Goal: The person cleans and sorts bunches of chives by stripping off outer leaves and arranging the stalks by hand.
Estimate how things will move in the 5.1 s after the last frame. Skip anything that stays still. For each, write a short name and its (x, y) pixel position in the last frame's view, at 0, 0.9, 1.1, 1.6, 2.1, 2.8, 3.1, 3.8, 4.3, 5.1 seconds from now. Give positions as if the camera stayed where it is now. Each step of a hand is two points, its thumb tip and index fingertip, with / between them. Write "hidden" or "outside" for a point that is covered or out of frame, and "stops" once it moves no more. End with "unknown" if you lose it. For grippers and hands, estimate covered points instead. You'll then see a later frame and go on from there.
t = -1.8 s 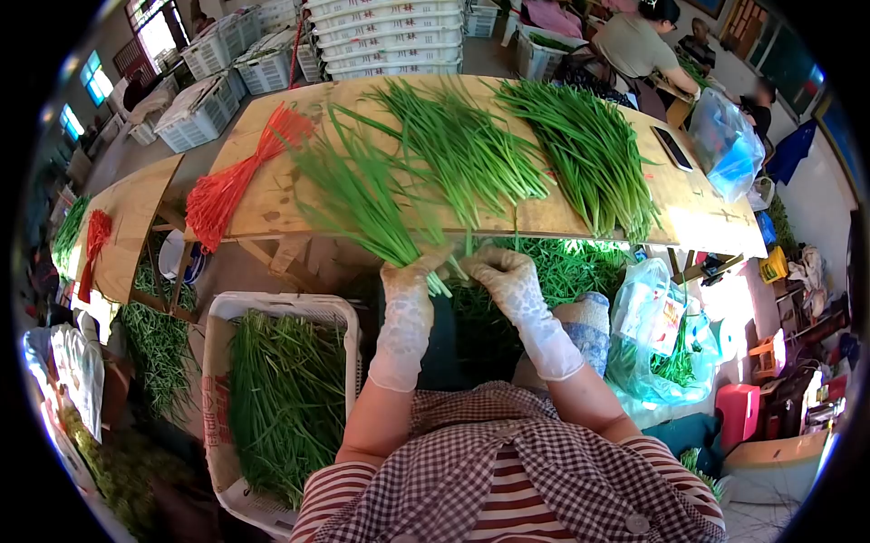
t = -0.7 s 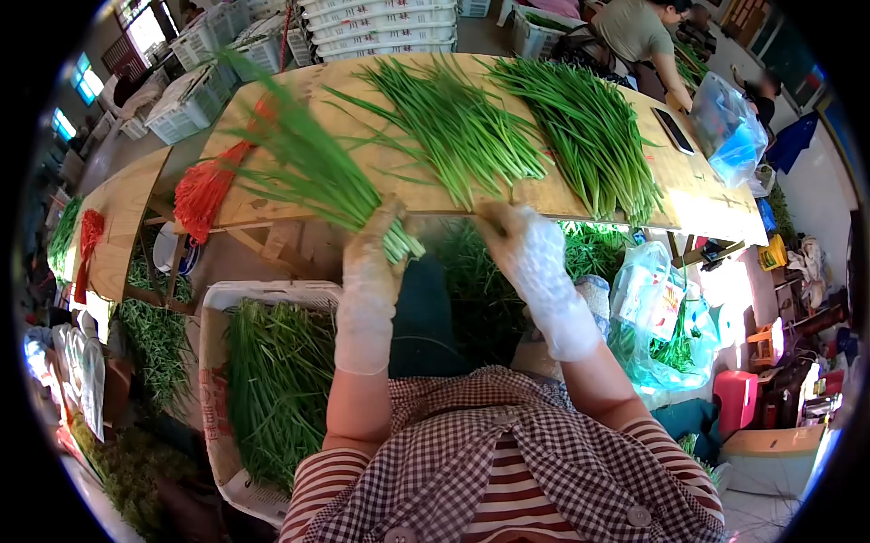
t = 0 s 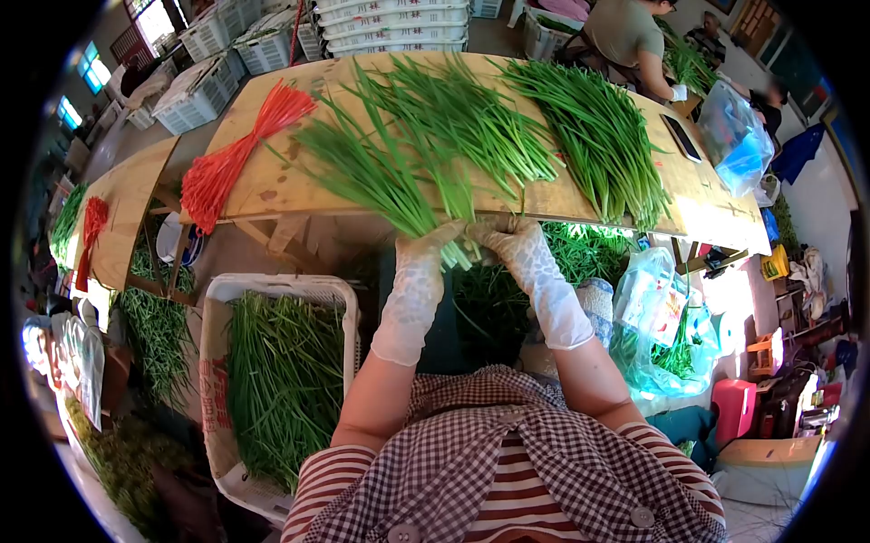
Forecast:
bunch of green chives: (383, 187) (369, 206) (372, 210) (400, 195) (375, 201) (415, 192) (417, 196) (368, 217) (391, 185) (394, 187)
left hand: (457, 221)/(455, 217) (440, 241)/(438, 234) (447, 252)/(446, 248) (442, 237)/(446, 232) (429, 248)/(431, 230) (465, 242)/(474, 232) (457, 249)/(462, 241) (383, 307)/(415, 259) (448, 213)/(451, 213) (463, 232)/(453, 226)
right hand: (475, 228)/(475, 230) (468, 238)/(466, 237) (464, 236)/(469, 235) (478, 235)/(491, 240) (467, 288)/(478, 270) (500, 243)/(516, 227) (477, 232)/(484, 205) (571, 176)/(575, 158) (516, 225)/(531, 221) (520, 266)/(518, 261)

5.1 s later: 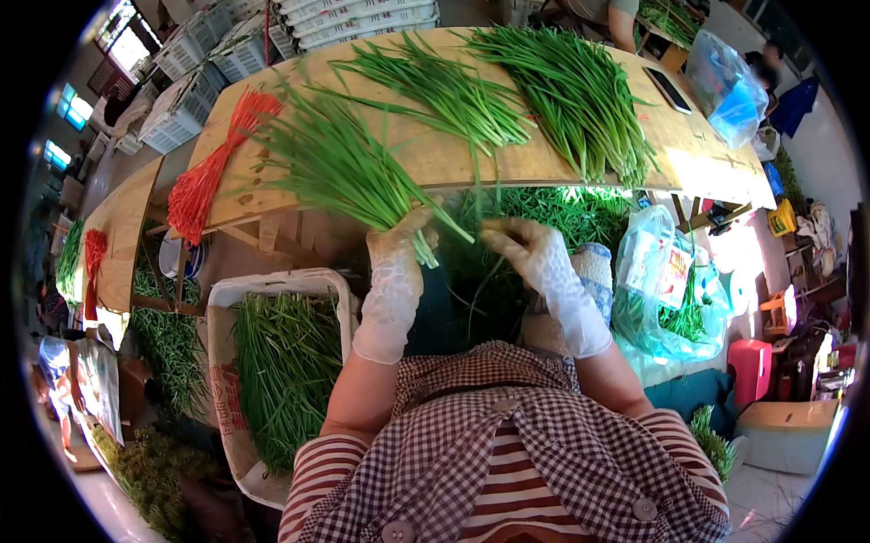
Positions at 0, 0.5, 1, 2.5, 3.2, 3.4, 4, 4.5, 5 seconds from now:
bunch of green chives: (351, 172) (319, 180) (350, 165) (347, 156) (341, 164) (351, 159) (370, 149) (342, 158) (360, 164)
left hand: (426, 208)/(417, 203) (385, 193)/(383, 188) (427, 203)/(415, 191) (399, 180)/(408, 174) (422, 187)/(411, 186) (425, 182)/(423, 176) (434, 173)/(433, 170) (392, 184)/(396, 175) (411, 203)/(416, 199)
right hand: (491, 236)/(492, 231) (501, 292)/(507, 281) (450, 221)/(452, 217) (500, 142)/(514, 136) (499, 179)/(511, 169) (498, 174)/(506, 163) (456, 189)/(459, 188) (514, 254)/(510, 243) (462, 219)/(452, 224)

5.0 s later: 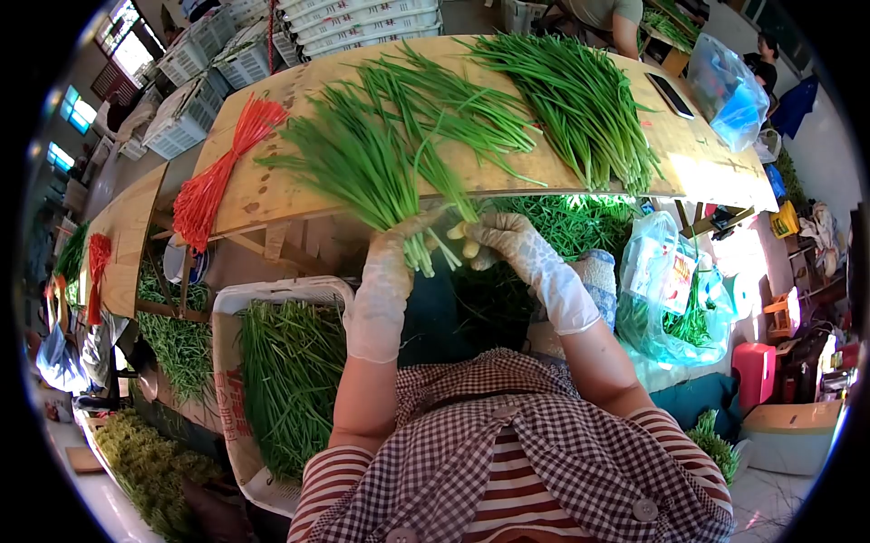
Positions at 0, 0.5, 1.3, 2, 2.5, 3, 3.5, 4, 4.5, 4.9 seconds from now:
bunch of green chives: (367, 174) (394, 165) (393, 173) (388, 167) (342, 145) (322, 183) (351, 177) (369, 176) (365, 176) (377, 177)
left hand: (418, 213)/(422, 208) (450, 214)/(447, 204) (457, 222)/(448, 215) (457, 208)/(448, 195) (400, 187)/(412, 182) (389, 203)/(395, 191) (433, 200)/(433, 193) (449, 212)/(438, 205) (454, 215)/(444, 209) (462, 226)/(455, 219)
right hand: (469, 229)/(459, 234) (482, 255)/(476, 265) (470, 236)/(477, 238) (487, 255)/(488, 228) (534, 181)/(542, 172) (521, 149)/(525, 147) (490, 212)/(499, 213) (494, 255)/(497, 254) (492, 230)/(487, 227) (486, 242)/(480, 237)

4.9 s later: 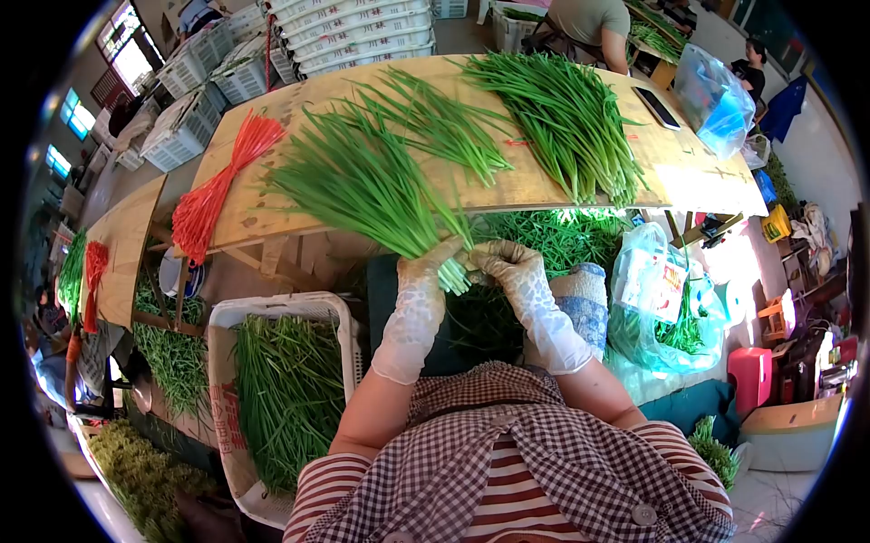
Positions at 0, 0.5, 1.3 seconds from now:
bunch of green chives: (372, 194) (344, 198) (373, 186)
left hand: (453, 241)/(447, 234) (413, 224)/(406, 213) (445, 220)/(441, 213)
right hand: (476, 256)/(472, 251) (500, 313)/(503, 305) (467, 251)/(482, 251)

